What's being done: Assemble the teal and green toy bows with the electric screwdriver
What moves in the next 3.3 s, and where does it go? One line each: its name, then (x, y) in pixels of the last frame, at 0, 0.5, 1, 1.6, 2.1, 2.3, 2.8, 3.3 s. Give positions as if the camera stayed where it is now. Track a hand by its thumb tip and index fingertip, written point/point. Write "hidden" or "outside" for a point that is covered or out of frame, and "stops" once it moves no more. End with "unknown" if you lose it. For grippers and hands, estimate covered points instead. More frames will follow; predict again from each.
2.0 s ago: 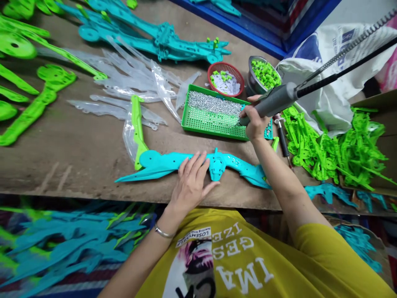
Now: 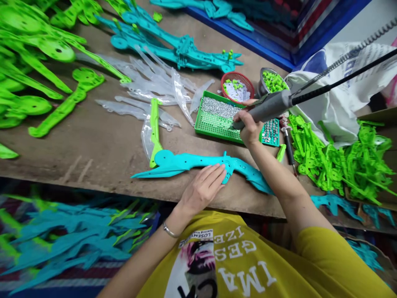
grey electric screwdriver: (265, 108) (275, 109) (267, 105) (257, 100) (250, 100) (251, 100) (263, 97) hidden

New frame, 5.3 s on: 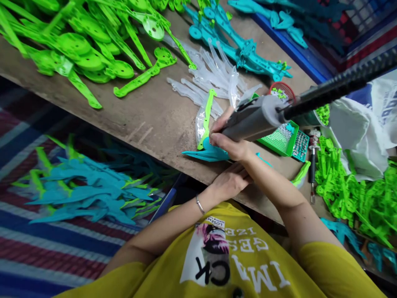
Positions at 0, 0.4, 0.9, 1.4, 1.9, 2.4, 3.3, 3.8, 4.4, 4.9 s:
teal and green toy bow: (245, 161) (245, 161) (252, 165) (255, 161) (273, 158) (251, 170) (227, 199) (227, 210) stops
grey electric screwdriver: hidden (269, 113) (327, 148) (316, 133) stops
small hammer with cloth-wrapped head: (313, 164) (313, 164) (313, 164) (313, 164) (313, 164) (313, 164) (313, 151) (336, 186) (310, 252) (330, 230)
left hand: (249, 181)/(254, 177) (250, 180)/(255, 176) (227, 166)/(236, 150) (231, 155)/(236, 140) (232, 143)/(236, 132) (216, 162)/(228, 145) (192, 209)/(221, 186) (195, 218)/(226, 208) (197, 218)/(219, 207) (196, 213)/(214, 203)

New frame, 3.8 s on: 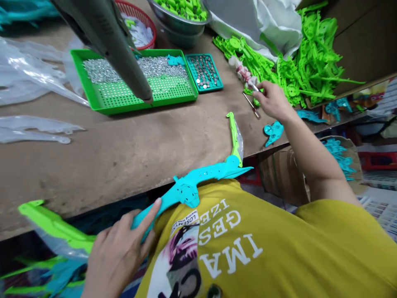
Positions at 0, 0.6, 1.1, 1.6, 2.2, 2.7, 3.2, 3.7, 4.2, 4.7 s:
teal and green toy bow: (185, 191) (187, 189) (188, 187) (194, 180) (194, 189) (197, 187) (184, 180) (159, 174) (126, 160) (120, 165)
small hammer with cloth-wrapped head: (254, 85) (260, 165) (264, 132) (213, 154) (121, 194) (135, 157) (195, 112) (234, 83) stops
left hand: (147, 229)/(158, 201) (149, 227)/(159, 203) (146, 225)/(159, 201) (151, 203)/(168, 184) (161, 202)/(175, 187) (149, 207)/(171, 185) (118, 202)/(141, 176) (91, 185)/(103, 161) (80, 177)/(63, 153) (214, 144)/(211, 140)
right hand: (248, 93)/(252, 93) (268, 171)/(260, 159) (266, 144)/(260, 142) unknown

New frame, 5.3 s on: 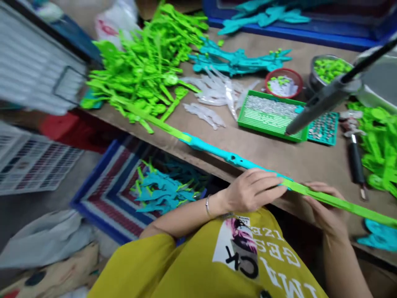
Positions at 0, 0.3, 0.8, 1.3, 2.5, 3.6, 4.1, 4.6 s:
teal and green toy bow: (236, 159) (235, 160) (243, 160) (240, 162) (244, 165) (234, 169) (245, 160) (249, 159)
left hand: (270, 193)/(282, 190) (180, 147)/(161, 136) (185, 136)/(182, 131) (205, 150)/(200, 144) (232, 182)/(229, 186) (199, 165)/(202, 165) (205, 149)/(209, 151) (222, 165)/(219, 168)
right hand: (301, 197)/(310, 192) (300, 199)/(311, 194) (311, 191)/(321, 185) (318, 181)/(314, 182) unknown

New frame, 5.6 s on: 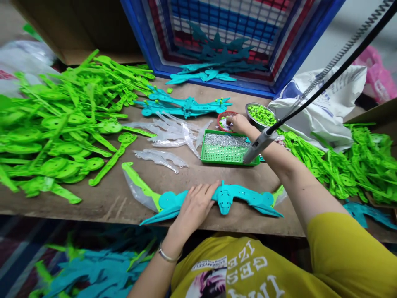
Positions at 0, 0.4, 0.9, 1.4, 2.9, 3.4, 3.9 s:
teal and green toy bow: (225, 197) (224, 196) (225, 196) (227, 199) (234, 224) (212, 250) (195, 266)
left hand: (209, 198)/(219, 181) (209, 199)/(219, 183) (210, 199)/(219, 183) (214, 204)/(221, 189) (215, 227)/(232, 221) (189, 249)/(206, 257) (176, 269)/(189, 254)
right hand: (231, 125)/(228, 125) (231, 125)/(225, 123) (229, 125)/(228, 120) (257, 140)/(253, 140) (274, 222)/(274, 200) (247, 241)/(241, 224) (212, 266)/(208, 254)

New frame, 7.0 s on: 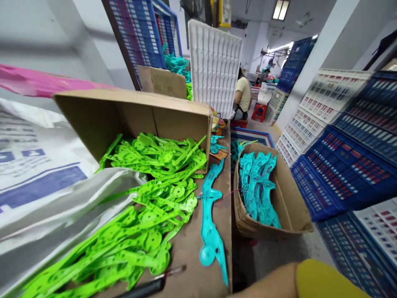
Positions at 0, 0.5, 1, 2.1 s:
white woven sack with blue print: (50, 190) (50, 190) (50, 190) (24, 205)

